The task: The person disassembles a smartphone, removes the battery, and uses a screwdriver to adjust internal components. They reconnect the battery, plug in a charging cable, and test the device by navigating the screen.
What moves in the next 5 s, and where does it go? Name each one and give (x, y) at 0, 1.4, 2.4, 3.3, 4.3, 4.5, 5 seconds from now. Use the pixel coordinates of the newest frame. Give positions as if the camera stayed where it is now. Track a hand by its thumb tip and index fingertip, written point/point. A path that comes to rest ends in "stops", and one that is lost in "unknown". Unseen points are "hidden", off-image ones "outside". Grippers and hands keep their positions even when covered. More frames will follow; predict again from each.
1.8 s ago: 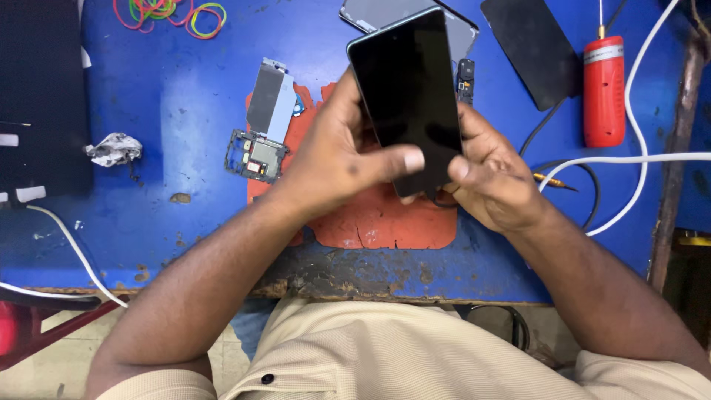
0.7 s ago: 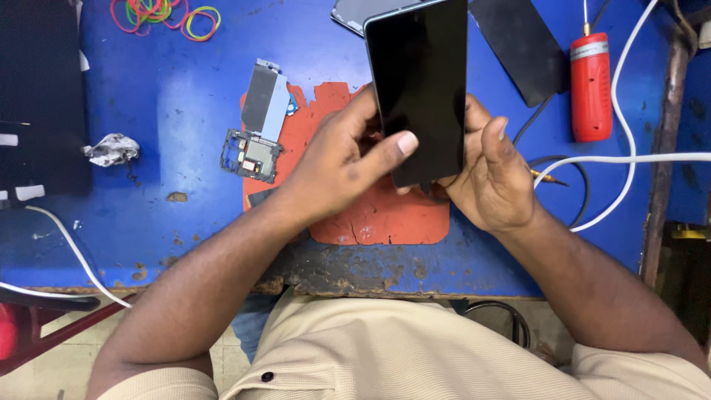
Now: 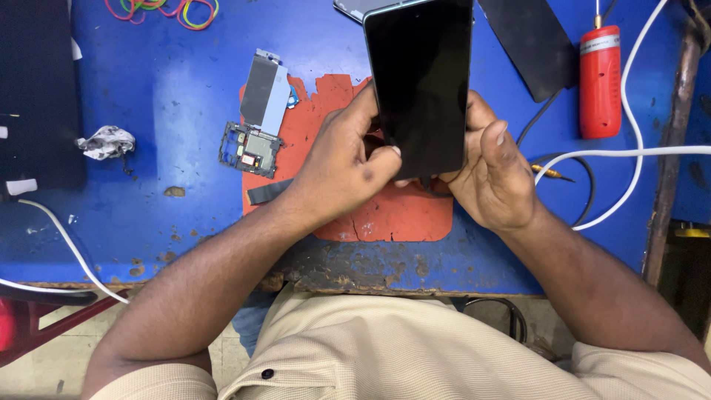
smartphone with open back: (421, 87) (425, 87) (427, 85) (390, 107) (397, 112) stops
left hand: (389, 150)/(414, 94) (382, 134)/(406, 73) (392, 122)/(404, 68) (322, 58)/(382, 46) (369, 111)/(364, 59) (366, 110)/(364, 61) (361, 108)/(353, 60)
right hand: (504, 127)/(430, 96) (500, 120)/(428, 97) (506, 117)/(424, 98) (418, 162)/(430, 82) (420, 166)/(480, 45) (422, 170)/(494, 41) (446, 156)/(494, 77)

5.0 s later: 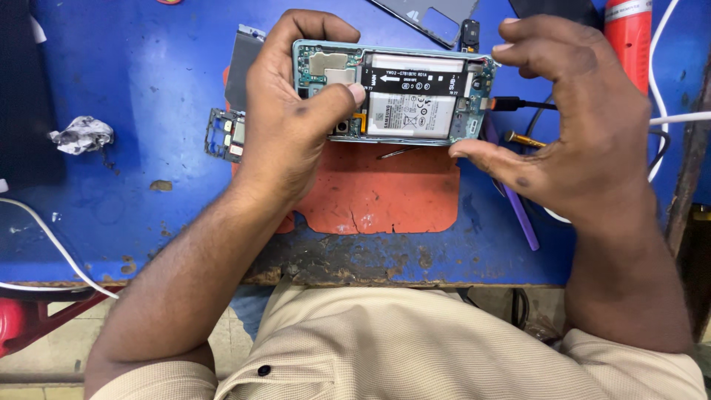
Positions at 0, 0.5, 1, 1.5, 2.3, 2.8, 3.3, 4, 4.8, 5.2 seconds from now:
smartphone with open back: (393, 93) (396, 95) (394, 95) (395, 84) (388, 78) (385, 84) (389, 84) (388, 83) (379, 163) (367, 220)
black charging cable: (539, 104) (539, 104) (539, 104) (539, 104) (539, 104) (539, 104) (539, 104) (525, 89) (487, 166) (460, 213)
left hand: (352, 94)/(342, 38) (360, 96)/(353, 31) (356, 93)/(349, 34) (409, 152)/(360, 14) (363, 84)/(342, 51) (376, 120)/(361, 38) (396, 127)/(371, 34) (383, 121)/(371, 53) (287, 150)/(325, 110) (315, 217)/(311, 174)
right hand: (450, 148)/(510, 55) (457, 153)/(484, 65) (450, 152)/(480, 64) (451, 167)/(489, 73) (467, 143)/(459, 108) (450, 157)/(470, 78) (446, 160)/(476, 77) (476, 111)/(520, 78) (475, 183)/(483, 145) (450, 223)/(457, 202)

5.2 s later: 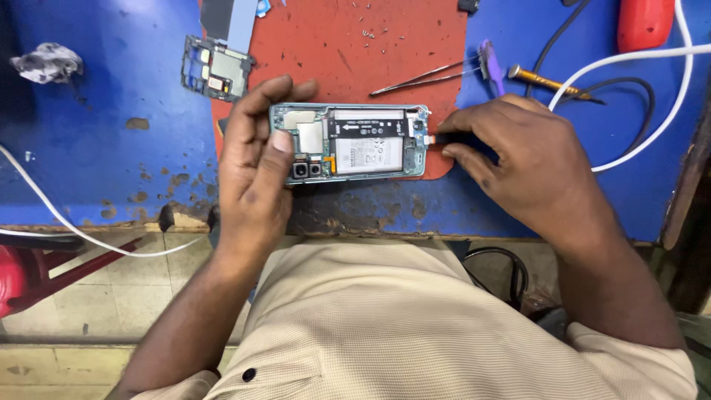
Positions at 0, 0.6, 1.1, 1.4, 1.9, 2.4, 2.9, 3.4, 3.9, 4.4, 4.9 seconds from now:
black charging cable: (453, 138) (441, 137) (446, 133) (446, 132) (451, 129) (445, 130) (440, 129) (435, 129) (435, 129) (445, 85) (445, 85)
purple toothbrush: (495, 80) (495, 80) (495, 80) (495, 80) (502, 68) stops
gold precision screwdriver: (552, 86) (552, 86) (552, 86) (552, 86) (552, 78) (582, 61) stops
left hand: (289, 133)/(286, 87) (328, 159)/(317, 112) (403, 150)/(409, 129) (408, 152)/(412, 135) (407, 154)/(410, 140) (410, 151)/(413, 136) (408, 148)/(410, 137) (413, 149)/(409, 140) (407, 147)/(409, 135) (318, 147)/(315, 118) (321, 190)/(309, 116)
right hand: (442, 153)/(450, 127) (437, 148)/(439, 129) (438, 143)/(443, 124) (436, 142)/(445, 123) (439, 141)/(448, 120) (456, 129)/(452, 118) (460, 118)/(445, 111) (457, 121)/(439, 114) (450, 116)/(441, 111) (477, 100)/(476, 103) (436, 114)/(440, 111)

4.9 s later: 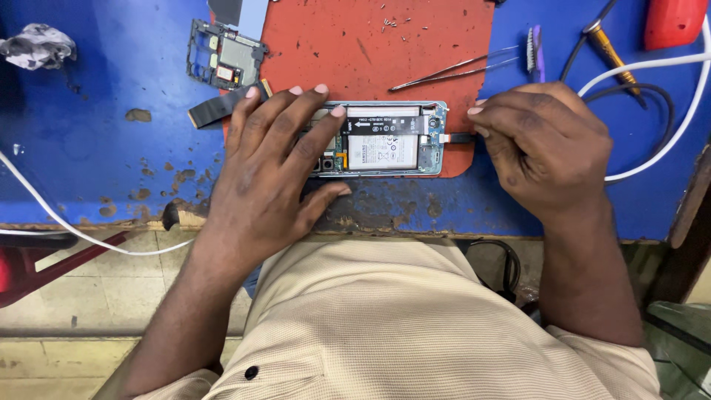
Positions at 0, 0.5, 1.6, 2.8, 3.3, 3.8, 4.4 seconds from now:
smartphone with open back: (366, 140) (375, 131) (377, 101) stops
left hand: (344, 191)/(337, 113) (347, 178)/(323, 109) (295, 95)/(315, 68) (299, 93)/(320, 74) stops
right hand: (472, 113)/(480, 111) (450, 159)/(481, 116) (516, 115)/(526, 100) (522, 116)/(527, 104) stops

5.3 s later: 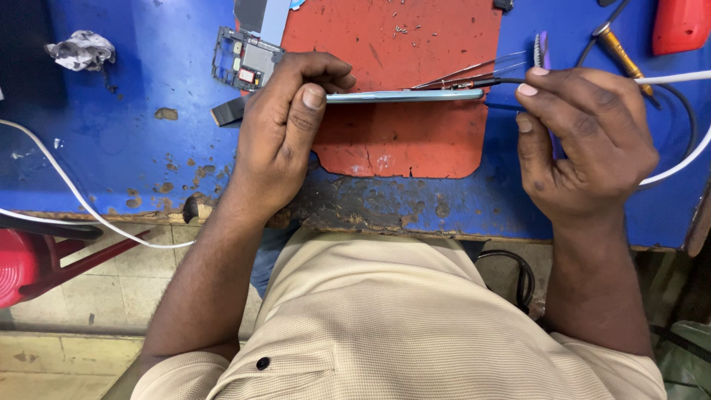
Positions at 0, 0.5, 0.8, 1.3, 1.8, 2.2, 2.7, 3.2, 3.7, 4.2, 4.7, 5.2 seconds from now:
smartphone with open back: (391, 97) (391, 97) (392, 98) (376, 139) (377, 139) (374, 136) (370, 135) (372, 138) stops
black charging cable: (490, 81) (490, 81) (490, 81) (490, 81) (472, 135) (474, 135) (511, 118) (618, 82) stops
purple toothbrush: (544, 58) (544, 58) (544, 58) (544, 58) (544, 58) (544, 58) (547, 62) (544, 87) stops
left hand: (316, 84)/(335, 74) (315, 86)/(336, 76) (320, 87)/(338, 73) (349, 186)/(367, 118) (351, 184)/(366, 115) (349, 183)/(352, 86) (348, 185)/(352, 82) (376, 163)/(378, 99) (347, 133)/(345, 119) stops
right hand: (525, 112)/(526, 98) (524, 111)/(525, 98) (524, 106)/(527, 99) (485, 125)/(493, 112) (459, 144)/(465, 110) (455, 137)/(461, 112) (485, 120)/(486, 101) (475, 115)/(478, 114) (468, 119)/(472, 119) stops

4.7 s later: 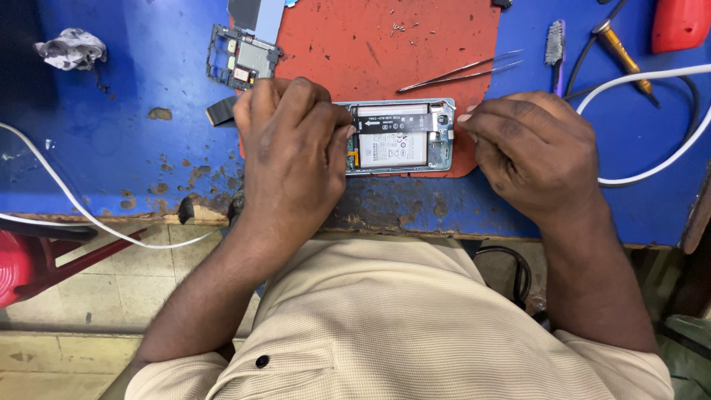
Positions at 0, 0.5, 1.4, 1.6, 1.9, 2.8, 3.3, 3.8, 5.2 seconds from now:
smartphone with open back: (374, 137) (374, 138) (357, 141) (357, 141) (360, 140) (359, 140) (363, 142) (362, 145) (362, 148)
black flex cable with white print: (394, 123) (394, 123) (387, 125) (383, 125) (383, 125) (385, 125) (384, 126) (380, 126) (378, 129)
left hand: (346, 132)/(343, 123) (346, 130)/(345, 121) (306, 121)/(304, 110) (315, 134)/(320, 119) (352, 183)/(336, 116) (352, 182)/(338, 119) (333, 172)/(326, 125) (335, 137)/(327, 121) (334, 138)/(328, 132)
right hand: (469, 123)/(470, 118) (473, 122)/(472, 121) (422, 142)/(405, 124) (414, 138)/(399, 120) (418, 141)/(401, 125) (408, 146)/(400, 134) (424, 123)/(430, 111) (397, 146)/(412, 121) (394, 141)/(396, 125)

